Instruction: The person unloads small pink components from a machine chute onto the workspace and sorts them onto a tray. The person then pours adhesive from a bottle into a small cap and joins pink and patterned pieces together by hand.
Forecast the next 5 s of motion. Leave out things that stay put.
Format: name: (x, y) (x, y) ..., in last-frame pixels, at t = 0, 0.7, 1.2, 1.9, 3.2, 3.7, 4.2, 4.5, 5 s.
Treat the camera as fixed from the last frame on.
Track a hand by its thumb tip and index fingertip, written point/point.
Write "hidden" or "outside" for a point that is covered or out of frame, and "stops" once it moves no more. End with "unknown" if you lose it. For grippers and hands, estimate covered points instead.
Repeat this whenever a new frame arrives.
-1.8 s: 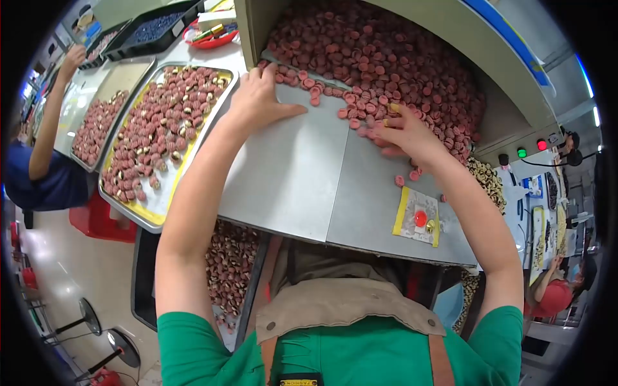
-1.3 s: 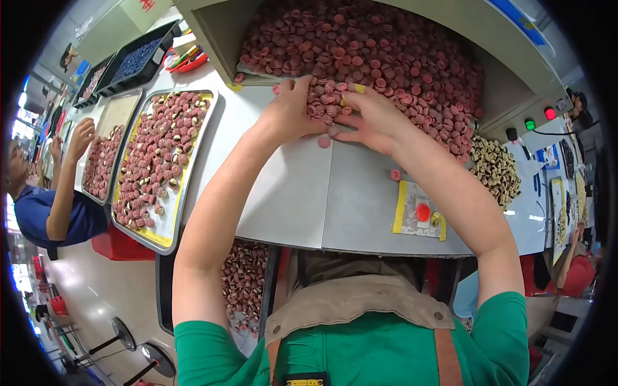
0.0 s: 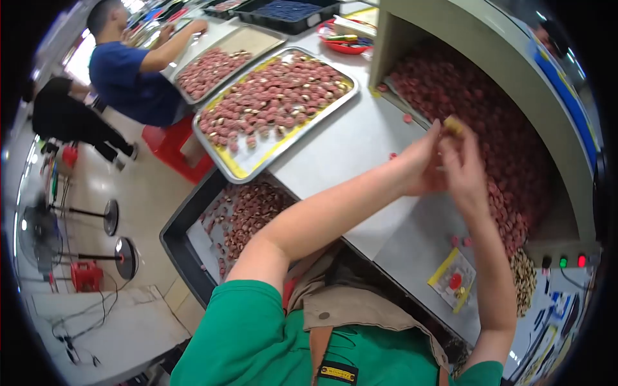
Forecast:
handful of pink caps: hidden hidden hidden hidden hidden hidden (484, 219) (481, 208) (486, 189)
left hand: (444, 124)/(463, 147) (313, 253)/(315, 246) (448, 110)/(445, 85) (449, 109)/(443, 78) (474, 231)/(486, 219) (450, 221)/(467, 206) (436, 221)/(460, 171) (456, 220)/(480, 175) (474, 196)/(490, 164)
right hand: (445, 146)/(456, 117) (421, 156)/(429, 153) (468, 99)/(477, 91) (459, 86)/(459, 75) (482, 207)/(491, 200) (483, 226)/(484, 219) (481, 254)/(506, 234) (478, 230)/(507, 210) (494, 187)/(498, 183)

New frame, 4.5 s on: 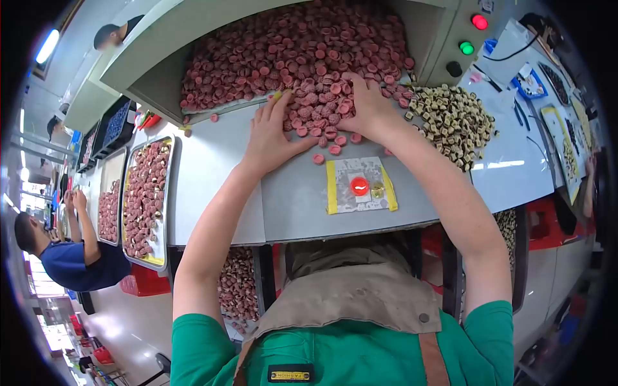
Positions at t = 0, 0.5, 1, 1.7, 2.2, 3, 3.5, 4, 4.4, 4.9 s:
handful of pink caps: (319, 109) (303, 93) (278, 44) hidden hidden hidden hidden hidden hidden hidden
small pile of pink caps: hidden hidden (314, 123) (314, 123) (314, 123) (314, 123) (325, 111) (333, 108) (329, 107) (319, 108)
left hand: (311, 141)/(287, 91) (296, 110)/(284, 74) (276, 43)/(267, 26) (232, 49)/(223, 42) (239, 134)/(227, 105) (279, 166)/(261, 124) (316, 133)/(295, 94) (335, 130)/(321, 89) (317, 141)/(293, 100) (208, 148)/(182, 140)
right hand: (337, 126)/(351, 80) (301, 85)/(319, 74) (275, 30)/(276, 16) outside (399, 60)/(399, 55) (406, 108)/(404, 92) (356, 111)/(352, 96) (358, 125)/(358, 119) (366, 119)/(362, 112) (426, 164)/(424, 156)

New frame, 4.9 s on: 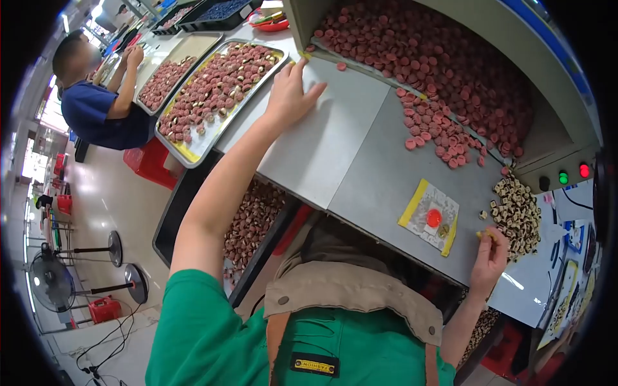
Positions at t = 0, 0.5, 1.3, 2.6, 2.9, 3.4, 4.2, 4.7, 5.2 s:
small white glue bottle: hidden hidden hidden (556, 234) (557, 231) (534, 246) (463, 241) (462, 240) (513, 237)
left hand: (321, 88)/(300, 62) (352, 72)/(346, 66) (250, 97)/(244, 87) unknown
right hand: (486, 238)/(487, 231) (490, 242)/(493, 233) (474, 245)/(477, 238) (551, 240)/(560, 247) (551, 223)/(555, 227) (524, 248)/(531, 237) (455, 254)/(468, 239) (455, 253)/(469, 239) (500, 246)/(505, 232)

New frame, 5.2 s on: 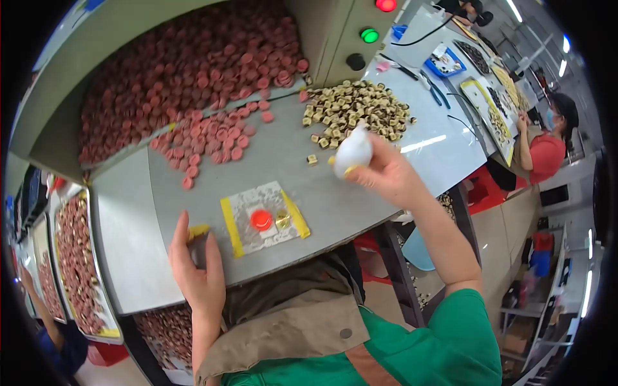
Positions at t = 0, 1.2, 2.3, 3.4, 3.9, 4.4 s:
small white glue bottle: (353, 152) (410, 75) stops
thin-framed eyeglasses: (464, 123) (473, 121) (355, 340) hidden hidden hidden
pink bumpy cap: hidden hidden hidden (178, 224) (186, 186) (180, 212)
cream and brown patterned piece: (312, 159) (312, 159) (312, 159) (312, 159) (305, 157) (315, 182)
left hand: (209, 241)/(184, 215) (206, 241)/(190, 216) outside/(305, 375) unknown
right hand: (347, 176)/(343, 154) (479, 133)/(477, 131) (431, 358)/(409, 360) (399, 276)/(393, 267) (312, 168)/(303, 158) (316, 189)/(309, 178)

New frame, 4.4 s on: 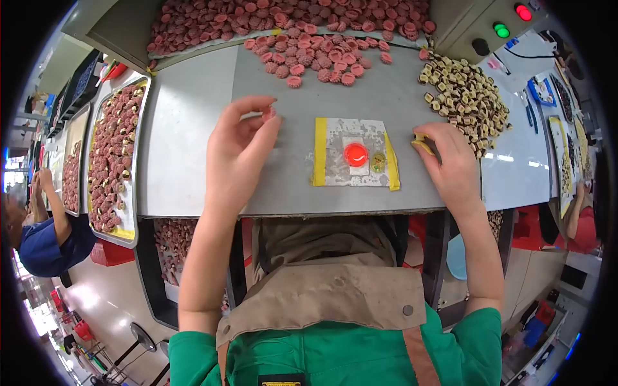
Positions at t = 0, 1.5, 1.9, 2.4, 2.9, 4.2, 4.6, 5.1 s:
pink bumpy cap: (267, 115) (317, 148) (315, 150) (321, 154) (325, 154) (330, 182) (154, 108) (149, 105)
cream and brown patterned piece: (419, 139) (405, 132) (358, 156) (358, 156) (333, 156) (332, 179) hidden hidden
left hand: (278, 122)/(273, 103) (308, 158)/(312, 131) (302, 157)/(310, 130) (304, 158)/(315, 138) (308, 161)/(318, 144) (320, 180)/(308, 138) (205, 98)/(199, 78) (279, 107)/(280, 95)
right hand: (421, 146)/(422, 132) (410, 144)/(405, 130) (366, 167)/(357, 148) (364, 165)/(358, 148) (334, 168)/(329, 145) (354, 184)/(353, 159) (431, 102)/(429, 87) (406, 136)/(409, 115)

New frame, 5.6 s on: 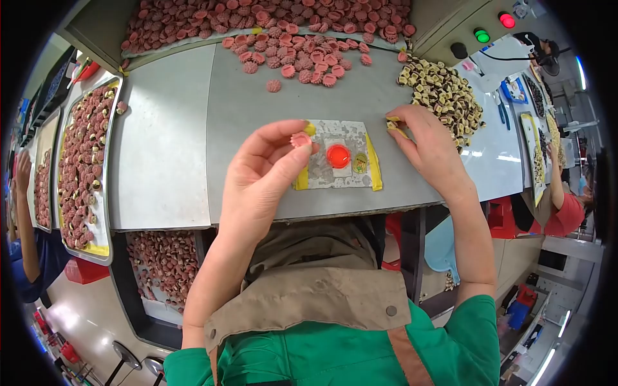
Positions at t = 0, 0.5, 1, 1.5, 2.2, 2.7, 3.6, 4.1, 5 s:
pink bumpy cap: (300, 141) (291, 142) (290, 142) (293, 146) (299, 145) (305, 148) (322, 176) (193, 134) hidden
cream and brown patterned piece: (392, 125) (382, 114) (380, 116) (340, 156) (338, 158) (313, 149) (327, 180) (195, 130) hidden
cream and brown patterned piece: hidden hidden hidden hidden (416, 137) (416, 137) (416, 137) (416, 137) (387, 131)
left hand: (302, 149)/(300, 121) (274, 144)/(292, 120) (268, 144)/(291, 121) (277, 148)/(288, 123) (283, 150)/(294, 127) (296, 158)/(303, 136) (330, 186)/(311, 130) (212, 133)/(207, 111) (254, 115)/(266, 101)
right hand: (395, 133)/(396, 117) (386, 121)/(390, 104) (391, 123)/(382, 109) (354, 172)/(345, 149) (349, 169)/(342, 152) (322, 160)/(321, 139) (319, 186)/(321, 168) (407, 161)/(416, 134) (392, 145)/(391, 128)

